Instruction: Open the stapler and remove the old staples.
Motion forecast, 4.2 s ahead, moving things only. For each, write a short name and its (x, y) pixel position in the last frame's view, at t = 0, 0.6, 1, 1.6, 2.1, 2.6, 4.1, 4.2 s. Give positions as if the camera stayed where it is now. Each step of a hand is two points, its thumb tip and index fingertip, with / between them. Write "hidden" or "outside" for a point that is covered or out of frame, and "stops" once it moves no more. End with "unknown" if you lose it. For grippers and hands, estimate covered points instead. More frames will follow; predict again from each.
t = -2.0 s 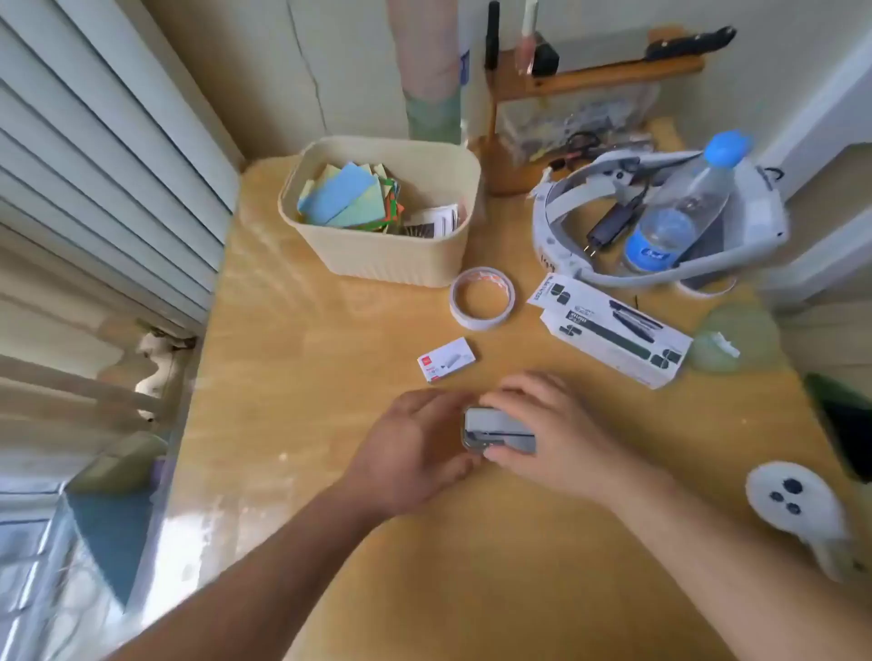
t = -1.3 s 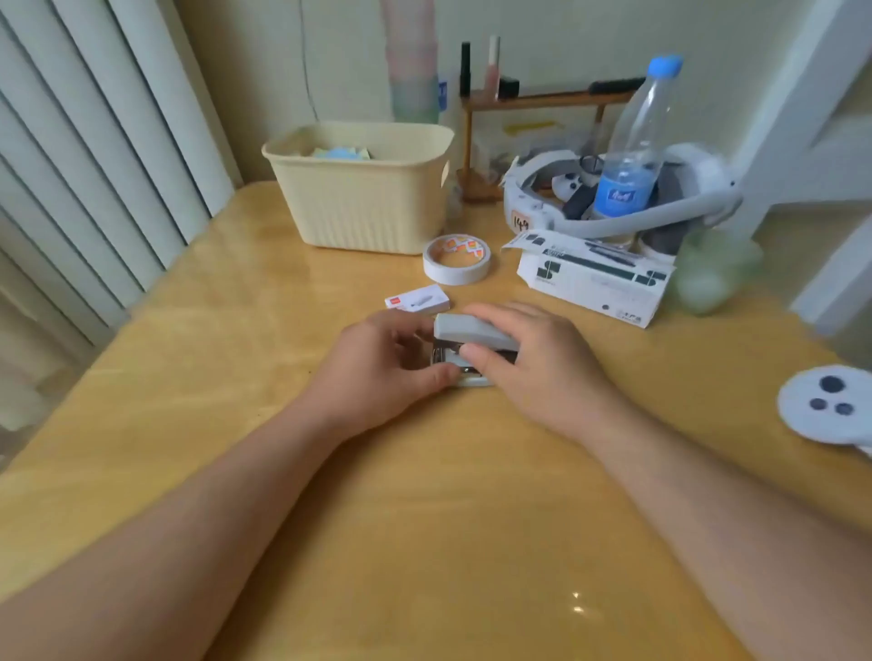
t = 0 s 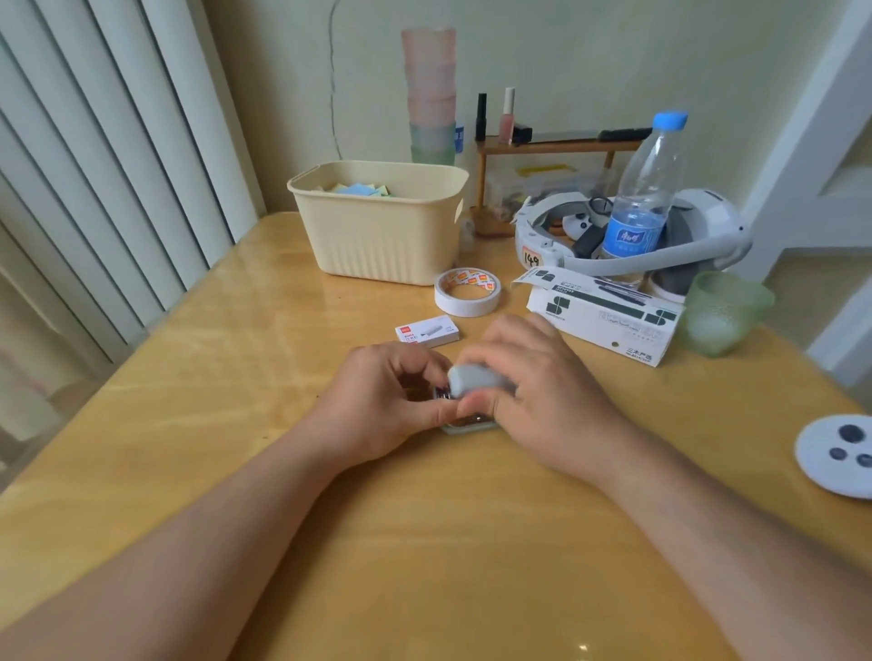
grey stapler: (477, 398) (500, 399) (480, 395) (479, 395) (480, 396) (485, 396) (472, 401) (470, 402)
left hand: (471, 404)/(452, 395) (453, 404)/(442, 394) (427, 401)/(413, 389) (430, 398)/(418, 385) (431, 408)/(410, 394) (451, 412)/(423, 392) (462, 418)/(434, 397) (463, 417)/(435, 398)
right hand: (460, 383)/(463, 361) (583, 335)/(575, 313) (598, 370)/(588, 348) (588, 380)/(579, 361) (578, 362)/(578, 336) (458, 383)/(453, 384) (463, 399)/(460, 408) (465, 400)/(464, 406)

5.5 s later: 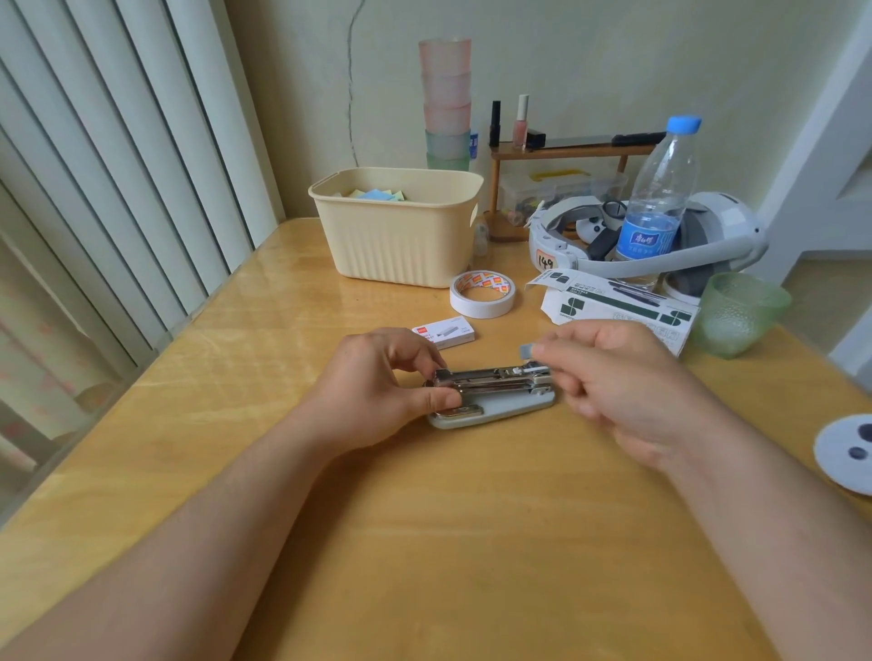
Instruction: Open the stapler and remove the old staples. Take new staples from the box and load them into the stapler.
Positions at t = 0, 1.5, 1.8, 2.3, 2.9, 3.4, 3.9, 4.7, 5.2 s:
grey stapler: (495, 394) (471, 403) stops
small white and red staple box: (446, 331) (446, 331) (448, 328) (445, 334) (443, 342) (447, 344) (449, 346) (463, 352) (469, 361)
left hand: (458, 398)/(433, 388) (439, 348)/(423, 312) (446, 348)/(428, 327) (440, 373)/(433, 315) (415, 348)/(425, 325) (413, 352)/(419, 332) (415, 343)/(413, 336) (417, 352)/(437, 342) (420, 375)/(435, 361)
right hand: (533, 351)/(534, 359) (504, 333)/(503, 329) (494, 338)/(493, 331) (461, 360)/(467, 289) (473, 370)/(476, 311) (475, 372)/(475, 311) (475, 370)/(475, 312) (475, 375)/(466, 300) (472, 378)/(462, 328)

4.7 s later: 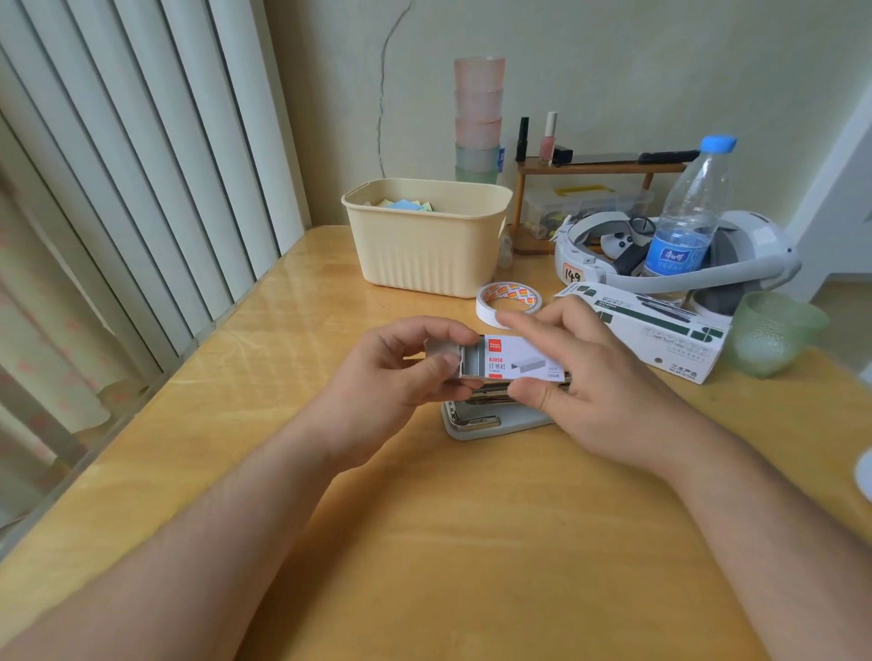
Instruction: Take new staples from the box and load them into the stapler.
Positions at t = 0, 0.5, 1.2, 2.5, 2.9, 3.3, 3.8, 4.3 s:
small white and red staple box: (518, 358) (518, 368) (507, 377) (519, 367) (516, 366) (522, 356) (527, 357) (520, 365)
longer strip of staples: hidden hidden hidden hidden hidden hidden (484, 373) (442, 332)
left hand: (453, 359)/(475, 349) (454, 382)/(471, 369) (436, 351)/(463, 358) (462, 360)/(472, 359) (459, 345)/(468, 355) (486, 392)/(475, 354) (482, 382)/(482, 363) (450, 353)/(430, 344)
right hand: (510, 384)/(502, 309) (508, 387)/(496, 337) (503, 391)/(481, 348) (507, 385)/(494, 340) (502, 385)/(494, 340) (510, 373)/(500, 333) (513, 374)/(502, 336) (508, 384)/(498, 343)

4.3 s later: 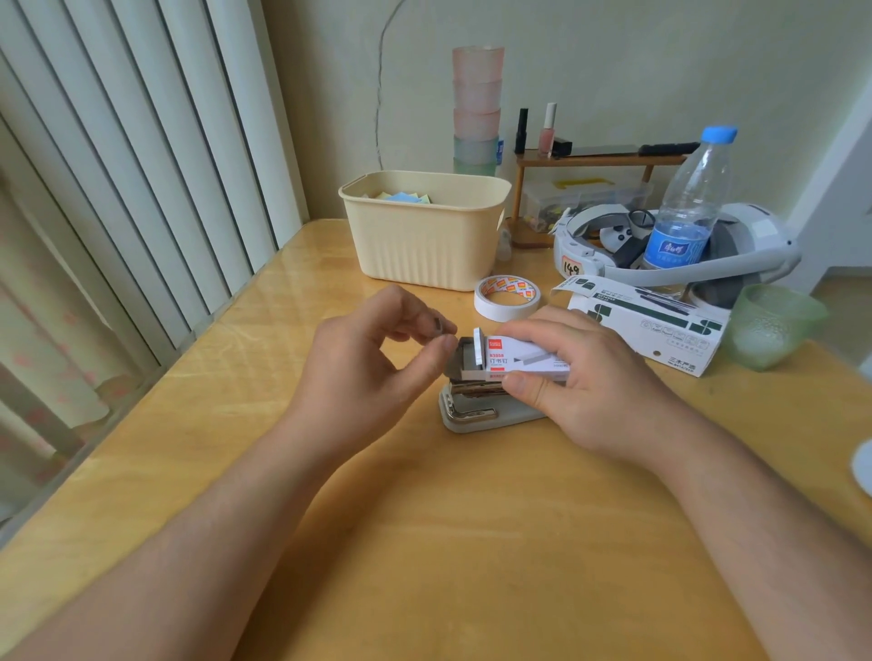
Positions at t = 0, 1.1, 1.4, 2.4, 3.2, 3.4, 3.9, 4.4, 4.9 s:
small white and red staple box: (518, 357) (512, 374) (510, 372) (512, 364) (508, 367) (506, 361) (506, 320) stops
longer strip of staples: (439, 324) hidden hidden hidden hidden hidden hidden hidden (383, 375)
left hand: (447, 345)/(427, 336) (478, 370)/(481, 331) (466, 380)/(474, 358) (472, 392)/(467, 361) (472, 396)/(464, 327) (467, 394)/(464, 327) (439, 353)/(433, 299) (413, 369)/(426, 337) (389, 377)/(390, 362)
right hand: (506, 376)/(495, 335) (499, 392)/(487, 348) (502, 388)/(490, 342) (501, 379)/(492, 335) (496, 389)/(487, 334) (500, 391)/(492, 335) (508, 346)/(508, 321) (517, 354)/(525, 328) (502, 343)/(524, 327)

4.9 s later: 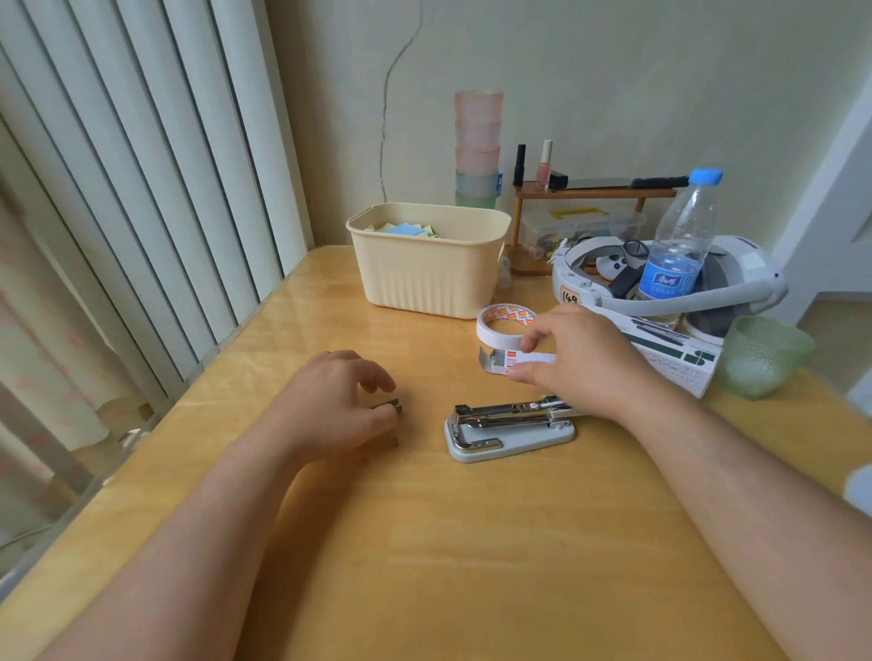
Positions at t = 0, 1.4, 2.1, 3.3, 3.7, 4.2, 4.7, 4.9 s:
longer strip of staples: (391, 405) (483, 375) (492, 407) (483, 420) (497, 418) stops
left hand: (397, 408)/(397, 391) (469, 382)/(473, 358) (470, 427)/(468, 410) (471, 430)/(471, 403) (475, 419)/(487, 408) (471, 420)/(490, 374) (468, 428)/(454, 424) (469, 427)/(455, 424)
right hand: (506, 373)/(526, 358) (482, 386)/(477, 366) (492, 407)/(486, 398) (487, 415)/(487, 409) (543, 418)/(528, 379) (576, 423)/(567, 391) (609, 421)/(596, 376) (616, 388)/(604, 352)

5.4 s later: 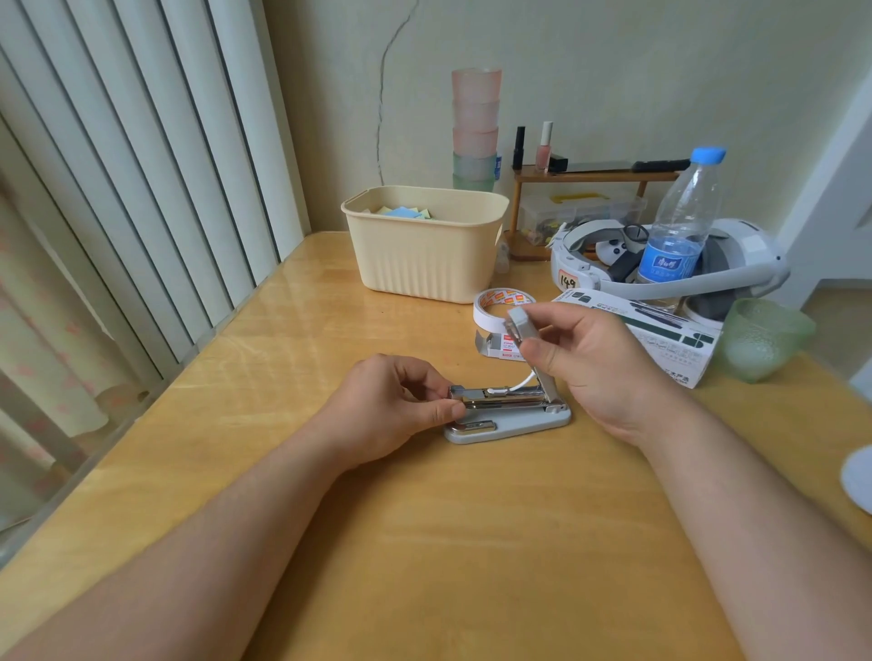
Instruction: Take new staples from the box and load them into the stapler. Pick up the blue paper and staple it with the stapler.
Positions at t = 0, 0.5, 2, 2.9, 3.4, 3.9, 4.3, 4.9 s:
grey stapler: (514, 410) (492, 404) (488, 375) (481, 377) (485, 378) (504, 375) (479, 380) hidden
blue paper: (403, 213) (403, 213) hidden hidden (415, 141) (424, 347) (431, 369) (447, 366)
left hand: (463, 408)/(445, 405) (462, 408)/(446, 406) (407, 191)/(418, 197) (391, 213)/(387, 211) (405, 140)/(404, 137) (419, 349)/(422, 341) (433, 374)/(441, 362) (421, 369)/(428, 355)
right hand: (517, 348)/(507, 313) (470, 395)/(459, 367) (482, 386)/(470, 336) (475, 395)/(471, 336) (477, 385)/(473, 337) (501, 377)/(497, 333) (475, 389)/(451, 348) (466, 377)/(468, 376)

